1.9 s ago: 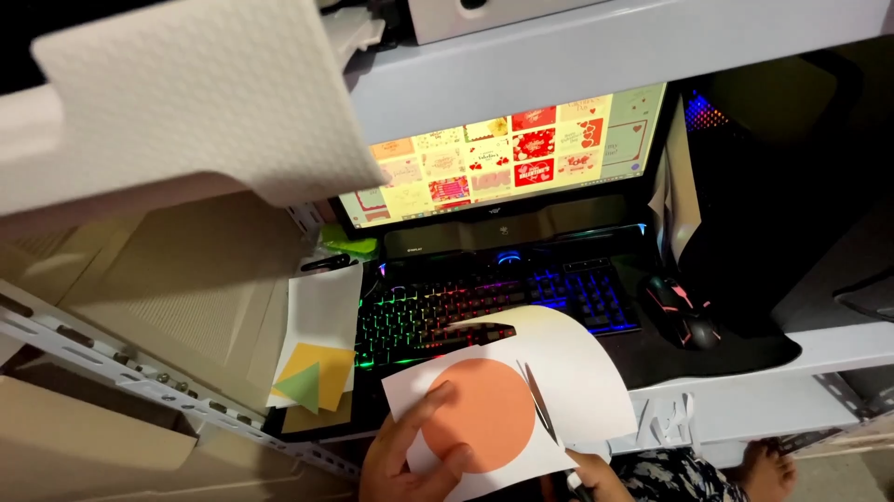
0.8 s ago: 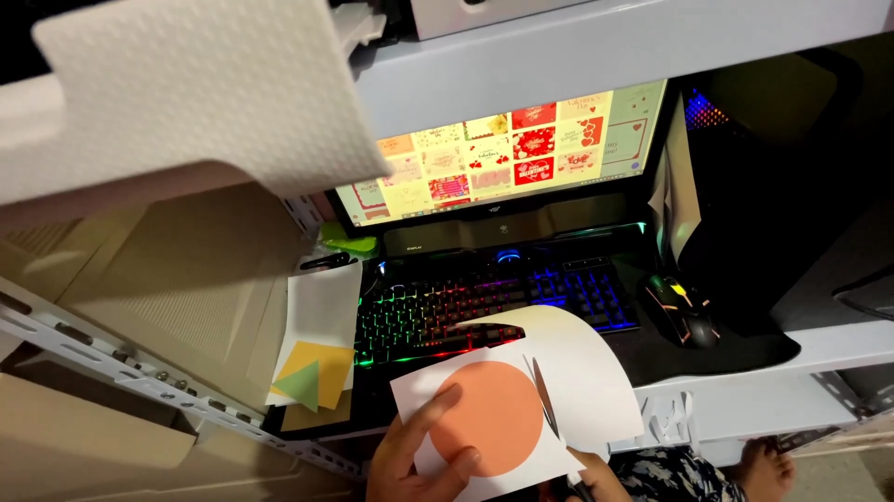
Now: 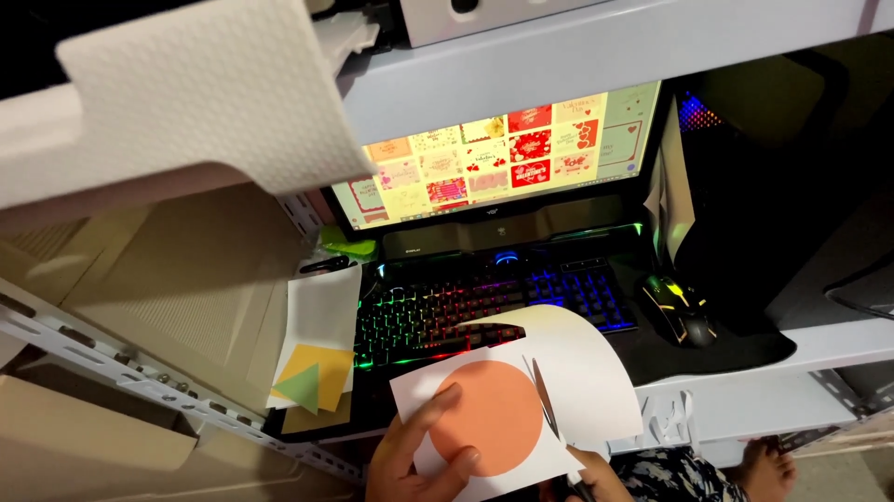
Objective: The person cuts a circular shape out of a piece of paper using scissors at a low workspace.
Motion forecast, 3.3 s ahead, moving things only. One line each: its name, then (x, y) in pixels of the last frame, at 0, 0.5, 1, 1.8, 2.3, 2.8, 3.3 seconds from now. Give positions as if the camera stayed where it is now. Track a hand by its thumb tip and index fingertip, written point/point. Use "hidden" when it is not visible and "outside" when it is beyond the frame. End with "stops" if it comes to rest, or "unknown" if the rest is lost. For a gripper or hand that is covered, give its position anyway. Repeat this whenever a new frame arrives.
white paper with orange circle: (493, 417) (496, 416) (496, 415) (491, 415) (488, 416) (485, 416) (515, 388)
black and white handled scissors: (566, 464) (567, 464) (560, 441) (559, 438) (558, 442) (555, 444) (574, 431)
left hand: (472, 463)/(455, 401) (474, 464)/(456, 400) (474, 466)/(457, 398) (469, 459)/(455, 395) (464, 458)/(452, 396) (459, 460)/(449, 395) (467, 428)/(481, 445)
right hand: (571, 492)/(536, 441) (566, 488)/(539, 438) (566, 453)/(546, 448) (560, 453)/(547, 439) (558, 446)/(555, 449) (558, 454)/(555, 442) (581, 481)/(540, 456)

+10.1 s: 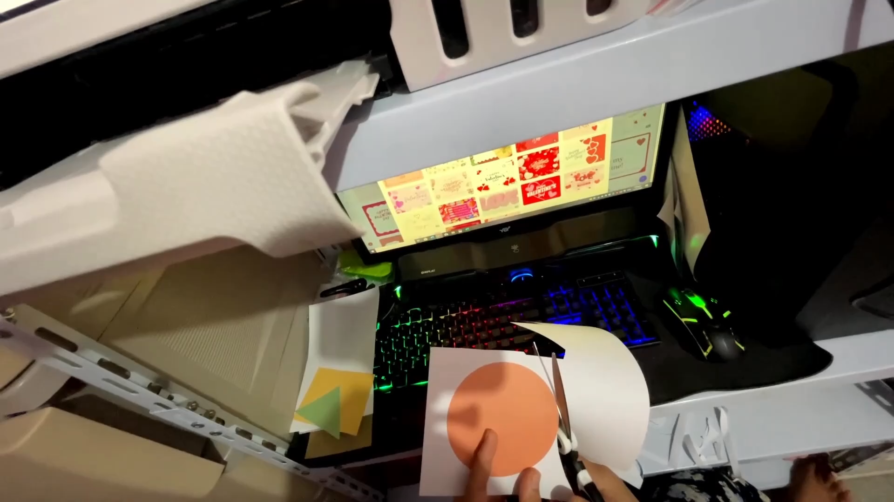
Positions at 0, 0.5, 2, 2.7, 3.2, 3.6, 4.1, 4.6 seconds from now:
left hand: (530, 474)/(499, 437) (527, 472)/(496, 435) (526, 479)/(497, 439) (523, 478)/(495, 438) (520, 476)/(490, 436) (519, 477)/(481, 425) stops
right hand: (557, 495)/(572, 441) (554, 495)/(569, 448) (580, 488)/(568, 450) (591, 497)/(558, 454) (593, 501)/(567, 453) (589, 493)/(554, 460) (588, 492)/(558, 494) (591, 492)/(554, 485)

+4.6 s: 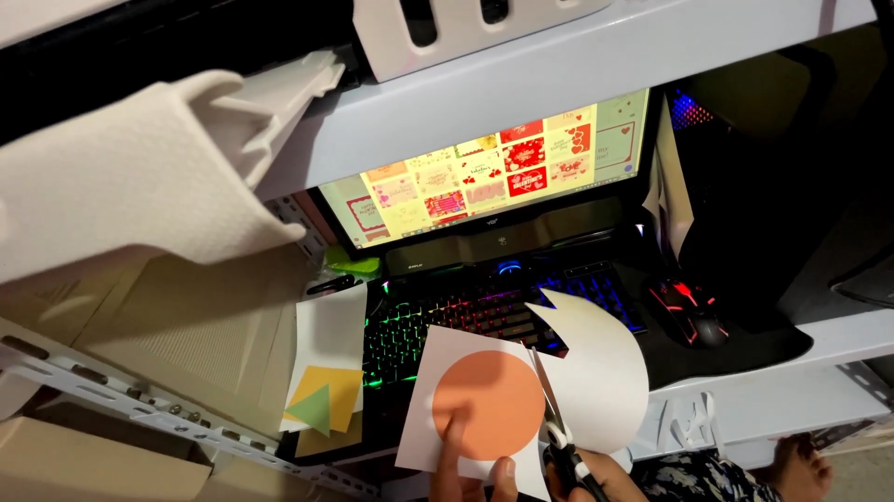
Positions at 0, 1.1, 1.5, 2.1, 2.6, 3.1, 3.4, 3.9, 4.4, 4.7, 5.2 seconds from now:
right hand: (580, 481)/(544, 474) (581, 479)/(552, 479) (580, 481)/(544, 470) (579, 478)/(544, 466) (580, 484)/(562, 442) (585, 484)/(545, 459) (588, 477)/(552, 479) (583, 478)/(555, 486) (585, 480)/(552, 481) (586, 479)/(547, 463) (586, 477)/(544, 459)

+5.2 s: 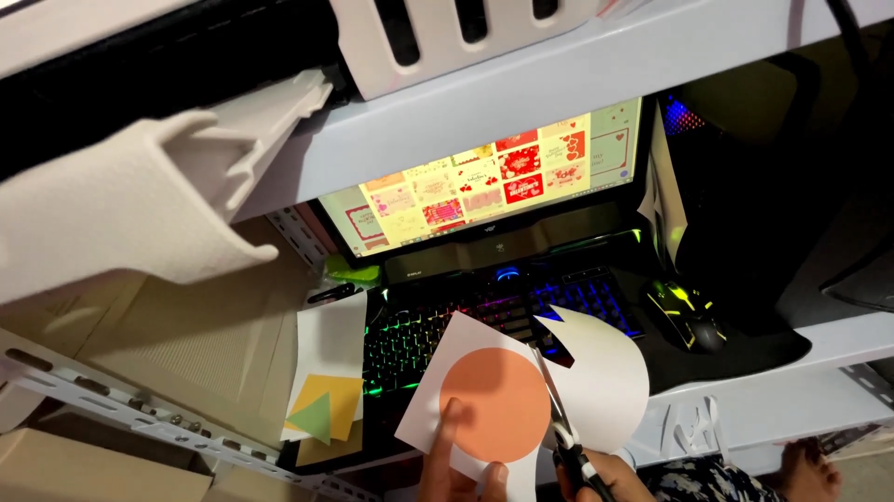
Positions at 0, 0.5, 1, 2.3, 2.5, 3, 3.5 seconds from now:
left hand: (497, 472)/(462, 412) (497, 467)/(456, 406) (493, 467)/(452, 407) (481, 471)/(447, 404) (480, 468)/(446, 405) (479, 465)/(443, 402) (469, 466)/(442, 395)
right hand: (586, 482)/(545, 465) (587, 483)/(544, 448) (586, 485)/(558, 477) (584, 489)/(565, 483) (584, 492)/(576, 494) (583, 493)/(585, 497) (580, 499)/(588, 500)

